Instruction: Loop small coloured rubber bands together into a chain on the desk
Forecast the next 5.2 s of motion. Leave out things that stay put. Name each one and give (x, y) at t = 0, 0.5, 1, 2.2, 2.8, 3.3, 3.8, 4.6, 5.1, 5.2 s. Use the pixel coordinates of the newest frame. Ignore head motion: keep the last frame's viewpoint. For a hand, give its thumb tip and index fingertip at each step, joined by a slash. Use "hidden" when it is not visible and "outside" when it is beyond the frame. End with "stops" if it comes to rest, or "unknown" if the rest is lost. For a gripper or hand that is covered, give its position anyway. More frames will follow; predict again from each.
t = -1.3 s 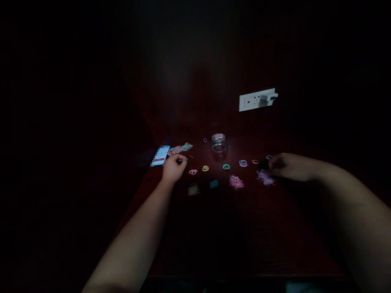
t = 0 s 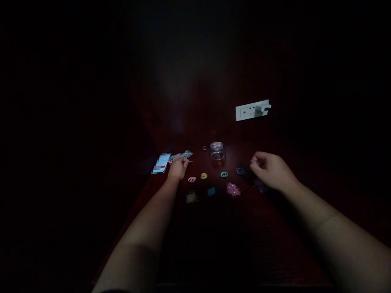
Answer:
small purple rubber band: (190, 161) (219, 173) (225, 180) stops
left hand: (188, 161)/(189, 163) (213, 173)/(215, 176) (223, 180)/(223, 183) (224, 182)/(223, 185) (224, 182)/(224, 184) (224, 182)/(224, 184) (226, 187)/(224, 183) (224, 184)/(224, 184) stops
right hand: (251, 164)/(255, 168) (230, 181)/(227, 177) (228, 180)/(228, 183) (229, 183)/(231, 185) stops

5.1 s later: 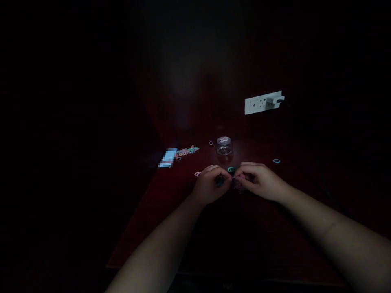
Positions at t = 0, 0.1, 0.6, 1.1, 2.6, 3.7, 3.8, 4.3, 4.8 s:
small purple rubber band: (233, 177) (233, 178) (234, 180) (234, 180) (233, 179) (242, 170) (250, 164) (270, 173) (274, 177)
left hand: (230, 179)/(230, 180) (230, 179)/(230, 180) (234, 183)/(231, 180) (232, 181)/(231, 181) (230, 181)/(230, 180) (224, 178)/(223, 180) (221, 177)/(221, 179) (215, 174)/(214, 175) (214, 174)/(213, 175)
right hand: (237, 178)/(237, 182) (236, 178)/(237, 182) (237, 178)/(237, 182) (237, 180)/(236, 181) (237, 178)/(239, 183) (247, 169)/(248, 172) (255, 164)/(255, 166) (270, 172)/(274, 174) (273, 176)/(276, 178)

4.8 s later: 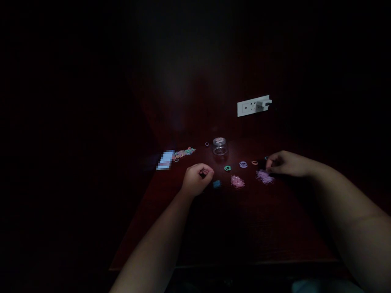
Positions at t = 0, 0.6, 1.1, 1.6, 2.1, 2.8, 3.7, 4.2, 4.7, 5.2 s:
green rubber band: hidden hidden hidden hidden hidden hidden (186, 152) (224, 168) (232, 172) (229, 177)
left hand: (212, 172)/(212, 173) (186, 161)/(187, 160) (179, 168)/(179, 162) (185, 164)/(187, 161) (190, 157)/(191, 153) (191, 156)/(190, 152) (185, 154)/(184, 151) (220, 168)/(219, 167) (228, 175)/(228, 175) (225, 173)/(224, 174)
right hand: (266, 171)/(269, 173) (267, 151)/(268, 156) (240, 177)/(246, 181) (235, 185)/(240, 190) (234, 191)/(237, 197) (232, 190)/(234, 195) (233, 188)/(235, 193) (232, 177)/(230, 175) (233, 174)/(237, 180) (233, 177)/(230, 171)

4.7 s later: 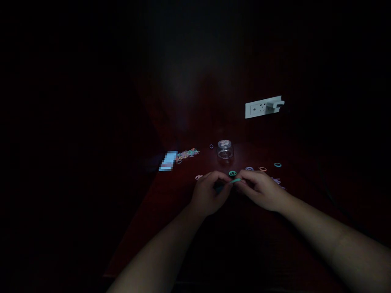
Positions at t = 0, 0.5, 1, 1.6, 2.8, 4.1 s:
green rubber band: (235, 181) (231, 186) (232, 183) (231, 184) (216, 171) (232, 172)
left hand: (230, 184)/(230, 183) (227, 182)/(227, 183) (228, 182)/(227, 182) (231, 187)/(231, 179) (211, 172)/(212, 171) (225, 170)/(227, 171)
right hand: (236, 183)/(241, 189) (236, 186)/(233, 179) (236, 187)/(232, 180) (234, 184)/(232, 185) (238, 200)/(258, 204) (245, 222)/(253, 222)

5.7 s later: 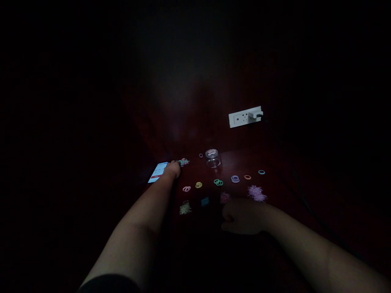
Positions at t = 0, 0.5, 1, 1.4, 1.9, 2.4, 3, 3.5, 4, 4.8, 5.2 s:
green rubber band: hidden (185, 161) (218, 187) (218, 190) stops
right hand: (226, 229)/(235, 231) (220, 210)/(225, 212) (220, 189)/(217, 187) (218, 191)/(223, 196) (218, 190)/(227, 198) (219, 188)/(223, 197) (218, 190)/(218, 192) (219, 191)/(219, 192) (219, 192)/(218, 195) (219, 191)/(218, 195) (219, 193)/(220, 197)

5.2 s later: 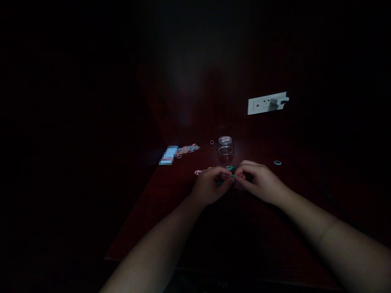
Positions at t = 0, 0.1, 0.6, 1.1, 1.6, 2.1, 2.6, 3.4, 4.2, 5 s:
green rubber band: (233, 176) (233, 177) (235, 178) (233, 177) (235, 177) (233, 178) (234, 179) (235, 179) (233, 177) (229, 167)
left hand: (233, 179)/(233, 176) (233, 179)/(233, 177) (232, 180)/(230, 180) (233, 180)/(230, 179) (234, 183)/(232, 180) (231, 180)/(229, 181) (234, 182)/(232, 182) (232, 180)/(233, 179) (230, 179)/(229, 179) (225, 167)/(226, 167)
right hand: (236, 177)/(238, 181) (236, 178)/(238, 182) (237, 180)/(239, 182) (237, 179)/(238, 182) (238, 178)/(240, 180) (236, 181)/(237, 181) (236, 181)/(240, 182) (237, 180)/(240, 182) (240, 176)/(240, 180) (250, 165)/(249, 167)

